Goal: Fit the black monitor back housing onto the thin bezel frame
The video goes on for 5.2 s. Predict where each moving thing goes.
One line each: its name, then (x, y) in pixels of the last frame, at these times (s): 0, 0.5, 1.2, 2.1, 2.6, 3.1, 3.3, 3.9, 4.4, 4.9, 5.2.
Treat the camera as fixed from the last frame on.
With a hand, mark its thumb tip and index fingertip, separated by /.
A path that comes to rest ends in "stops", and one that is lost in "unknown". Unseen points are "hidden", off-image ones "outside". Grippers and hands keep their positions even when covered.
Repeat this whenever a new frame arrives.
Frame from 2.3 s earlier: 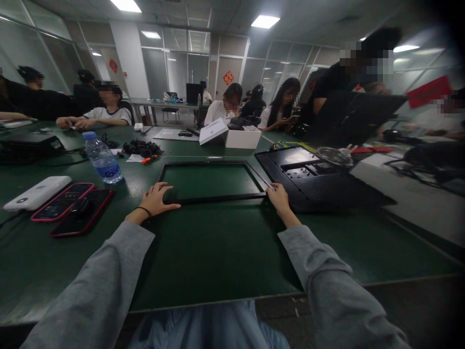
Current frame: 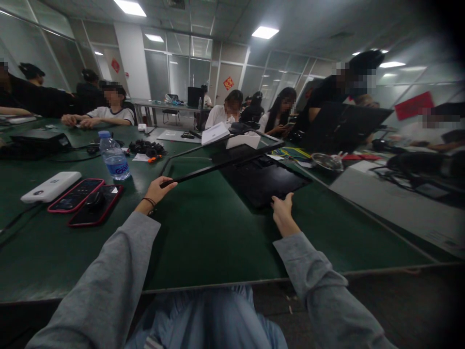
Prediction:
thin black bezel frame: (217, 155) (222, 160) (222, 175) (217, 176) (217, 175) (216, 176) stops
left hand: (178, 183)/(172, 182) (179, 185)/(174, 183) (186, 198)/(180, 194) (168, 184)/(164, 183) (166, 184)/(163, 183) unknown

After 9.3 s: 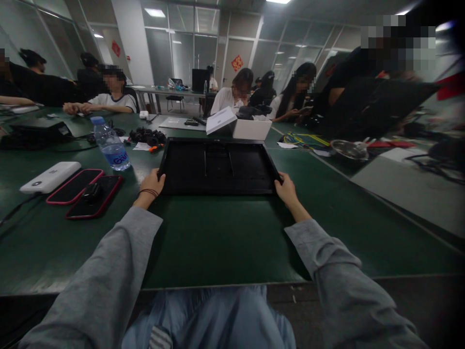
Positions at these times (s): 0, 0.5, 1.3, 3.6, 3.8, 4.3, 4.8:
thin black bezel frame: (218, 166) (217, 166) (217, 170) (326, 141) (285, 138) (233, 148) (222, 150)
black monitor back housing: (218, 167) (218, 167) (218, 171) (332, 174) stops
left hand: (164, 175)/(160, 171) (163, 174)/(159, 171) (163, 174)/(157, 173) (168, 176)/(167, 176) (167, 175)/(167, 175) (166, 167)/(152, 157) (164, 167)/(163, 166)

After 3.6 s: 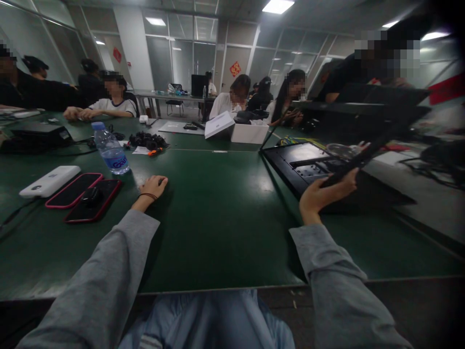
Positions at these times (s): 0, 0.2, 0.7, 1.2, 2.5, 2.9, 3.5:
thin black bezel frame: (320, 145) (281, 142) (230, 152) (220, 154) (215, 175) stops
left hand: (166, 179)/(166, 180) (166, 178)/(165, 178) (165, 171)/(151, 161) (163, 170)/(161, 169) (162, 182)/(161, 182) stops
right hand: (321, 183)/(351, 171) (302, 174)/(319, 159) (291, 172)/(304, 159) (274, 178)/(276, 175) (272, 188)/(269, 183) stops

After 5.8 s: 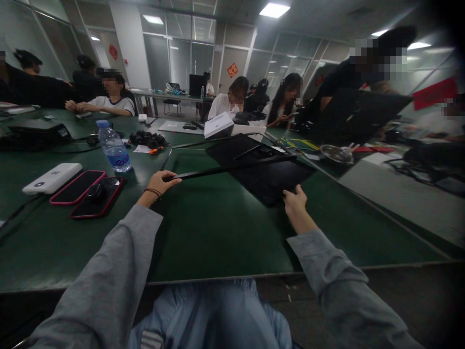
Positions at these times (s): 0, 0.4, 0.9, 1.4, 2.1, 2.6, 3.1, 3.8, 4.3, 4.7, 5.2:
thin black bezel frame: (222, 158) (225, 162) (226, 166) (227, 166) (222, 168) (222, 167) (220, 167) stops
black monitor back housing: (260, 168) (223, 169) (223, 169) (224, 168) (222, 169) (221, 168) (220, 168) stops
left hand: (181, 180)/(176, 178) (182, 183)/(177, 180) (184, 184)/(180, 180) (188, 186)/(182, 182) (188, 192)/(180, 188) (186, 191)/(179, 187) (165, 175)/(160, 171) (167, 177)/(158, 176) (166, 175)/(159, 177) (166, 174)/(160, 173) (168, 177)/(160, 172)
right hand: (281, 188)/(298, 181) (273, 177)/(275, 175) (271, 178)/(271, 172) (278, 181)/(279, 174) (274, 183)/(275, 176) (274, 184)/(274, 176) (272, 183)/(272, 176) stops

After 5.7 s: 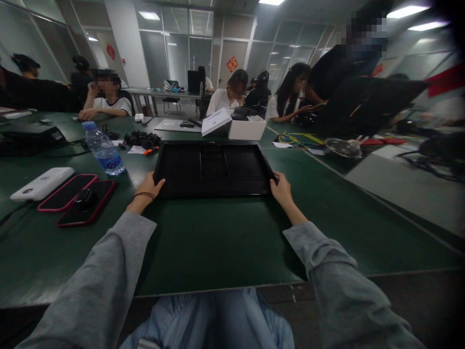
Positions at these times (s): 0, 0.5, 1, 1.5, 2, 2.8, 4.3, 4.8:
thin black bezel frame: (214, 169) (213, 168) (214, 168) (213, 169) (212, 169) (215, 171) (319, 169) hidden
black monitor back housing: (214, 170) (213, 169) (214, 169) (213, 170) (212, 170) (215, 172) (319, 171) hidden

